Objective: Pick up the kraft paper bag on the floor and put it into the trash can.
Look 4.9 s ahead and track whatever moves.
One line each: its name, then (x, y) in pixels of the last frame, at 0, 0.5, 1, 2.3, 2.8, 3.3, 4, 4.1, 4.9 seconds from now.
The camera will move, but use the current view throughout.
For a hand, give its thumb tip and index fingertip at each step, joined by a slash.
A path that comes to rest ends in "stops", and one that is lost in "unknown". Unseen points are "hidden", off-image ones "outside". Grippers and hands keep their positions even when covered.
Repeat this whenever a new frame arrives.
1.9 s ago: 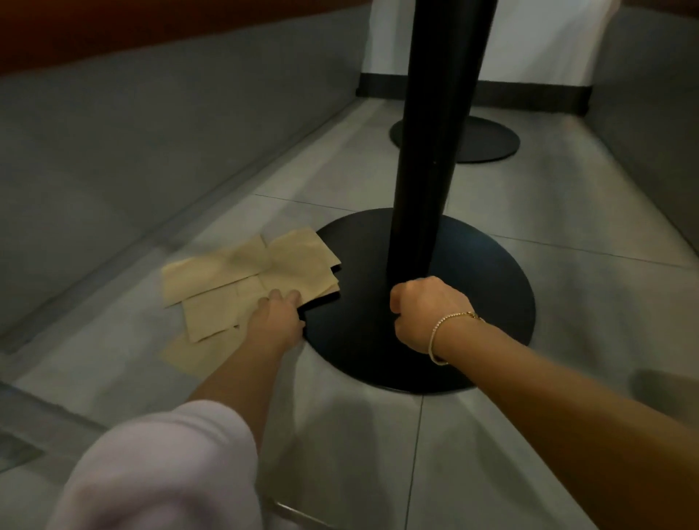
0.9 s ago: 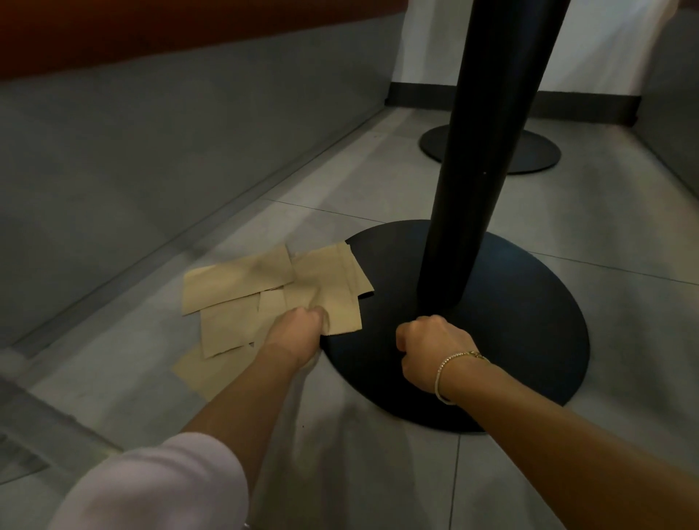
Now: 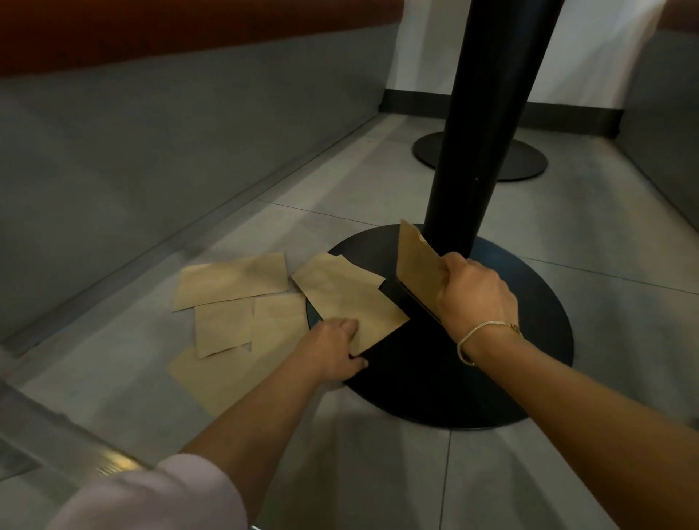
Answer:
kraft paper bag: (422, 271) (458, 292) outside hidden hidden hidden hidden hidden hidden
kraft paper bag: (352, 303) (350, 319) (540, 314) hidden hidden hidden hidden hidden hidden
small kraft paper bag: (360, 271) (360, 271) (360, 271) (360, 271) (360, 271) (360, 271) (360, 271) (360, 271) (343, 280)
small kraft paper bag: (278, 321) (278, 321) (278, 321) (278, 321) (278, 321) (278, 321) (288, 314) (295, 307) (459, 303)
left hand: (367, 354)/(356, 322) (381, 332)/(380, 339) (618, 231)/(616, 232) unknown
right hand: (442, 277)/(441, 258) (481, 285)/(475, 274) outside unknown

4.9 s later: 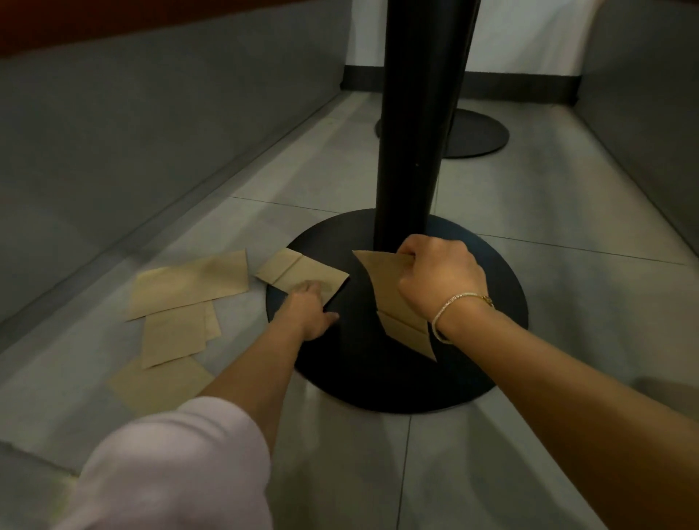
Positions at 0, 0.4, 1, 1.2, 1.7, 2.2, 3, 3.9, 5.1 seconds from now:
small kraft paper bag: (303, 274) (306, 283) (444, 296) (655, 165) hidden outside hidden hidden hidden
small kraft paper bag: (395, 301) (419, 300) (593, 248) outside hidden hidden hidden hidden hidden
kraft paper bag: (158, 385) (158, 385) (158, 385) (158, 385) (158, 385) (158, 385) (158, 385) (301, 379) (305, 367)
left hand: (335, 313)/(316, 281) (312, 307)/(315, 305) (422, 256)/(426, 252) (611, 138)/(607, 133) unknown
right hand: (401, 268)/(393, 246) (427, 266)/(418, 248) (693, 169)/(625, 161) outside unknown

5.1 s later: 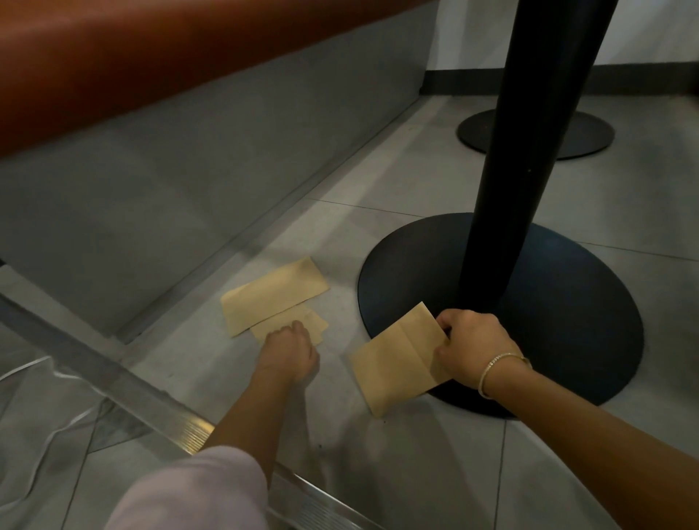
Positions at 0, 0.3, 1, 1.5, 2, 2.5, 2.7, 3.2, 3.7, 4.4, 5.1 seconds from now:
kraft paper bag: (400, 358) (400, 360) (452, 360) (495, 285) outside hidden hidden hidden hidden hidden hidden
small kraft paper bag: (284, 326) (282, 326) (359, 383) (487, 276) outside hidden hidden hidden hidden hidden hidden
small kraft paper bag: (316, 326) (316, 326) (316, 326) (316, 326) (316, 326) (316, 326) (316, 326) (316, 326) (353, 366) (462, 423) (608, 510)
long kraft paper bag: (273, 295) (273, 295) (273, 295) (273, 295) (273, 295) (273, 295) (273, 295) (273, 295) (273, 295) (273, 295) (301, 359)
left hand: (311, 339)/(296, 330) (300, 342)/(301, 341) (364, 379)/(363, 371) (499, 278)/(510, 268) outside outside outside (408, 361)/(377, 331) (370, 396)/(362, 366) (371, 361)/(344, 337) (314, 367)/(310, 358)
right hand: (441, 343)/(430, 326) (440, 345)/(429, 327) (482, 337)/(471, 326) (485, 272)/(486, 252) outside unknown

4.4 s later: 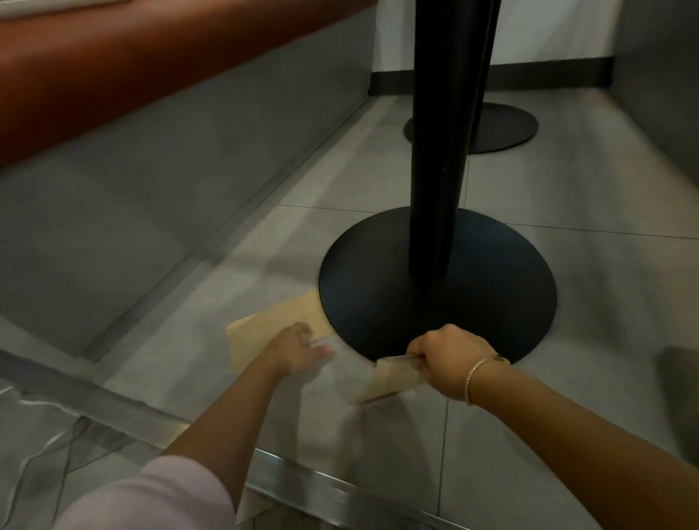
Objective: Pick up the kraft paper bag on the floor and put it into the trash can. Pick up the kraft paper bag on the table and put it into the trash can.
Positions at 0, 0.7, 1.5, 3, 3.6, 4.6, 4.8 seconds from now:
small kraft paper bag: (391, 377) (462, 399) (419, 413) outside hidden hidden hidden
long kraft paper bag: (273, 330) (265, 351) (274, 371) outside hidden hidden hidden
left hand: (333, 347)/(309, 329) (283, 360)/(279, 352) (280, 354)/(236, 355) (667, 265)/(647, 254) outside unknown
right hand: (420, 366)/(404, 360) (485, 370)/(466, 361) (427, 371)/(412, 363) outside unknown

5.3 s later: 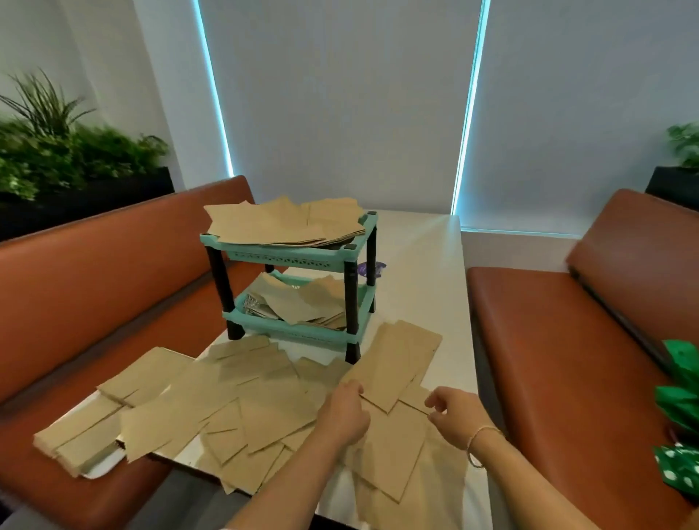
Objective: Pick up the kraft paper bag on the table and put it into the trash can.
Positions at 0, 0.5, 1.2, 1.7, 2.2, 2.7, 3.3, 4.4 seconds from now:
kraft paper bag: (395, 363) (397, 364) (401, 343) (436, 358) (450, 381) (491, 404) (602, 504) outside
kraft paper bag: (388, 448) (388, 448) (388, 448) (388, 448) (395, 430) (440, 367) (568, 472) outside
left hand: (364, 407)/(362, 384) (383, 413)/(375, 365) (395, 342)/(408, 337) (400, 408)/(372, 368) (395, 418)/(370, 380) (448, 345)/(450, 339) (589, 455)/(585, 444) (545, 505)/(535, 485)
right hand: (432, 409)/(423, 403) (397, 412)/(403, 391) (407, 365)/(424, 329) (450, 345)/(437, 337) (467, 361)/(456, 355) (502, 358)/(508, 360) (619, 459)/(604, 433) outside

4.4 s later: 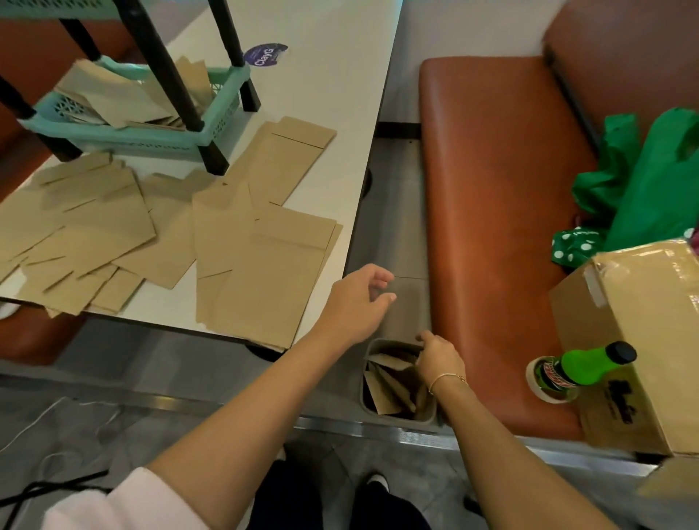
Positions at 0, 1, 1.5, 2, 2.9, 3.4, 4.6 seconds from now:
large kraft paper bag: (273, 275) (273, 275) (268, 278) (238, 274) (273, 175) (316, 223) (437, 358)
large kraft paper bag: hidden hidden hidden (199, 299) (250, 279) (234, 223) (428, 360)
left hand: (394, 290)/(393, 274) (291, 255)/(253, 227) (258, 244)/(256, 210) (263, 217)/(262, 204) (277, 261)/(257, 219) (309, 185)/(316, 181) (390, 256)/(397, 251)
right hand: (425, 353)/(417, 338) (319, 233)/(319, 211) (307, 252)/(325, 210) (295, 201)/(303, 182) (356, 113)/(335, 103) (390, 125)/(358, 125) (459, 334)/(444, 319)

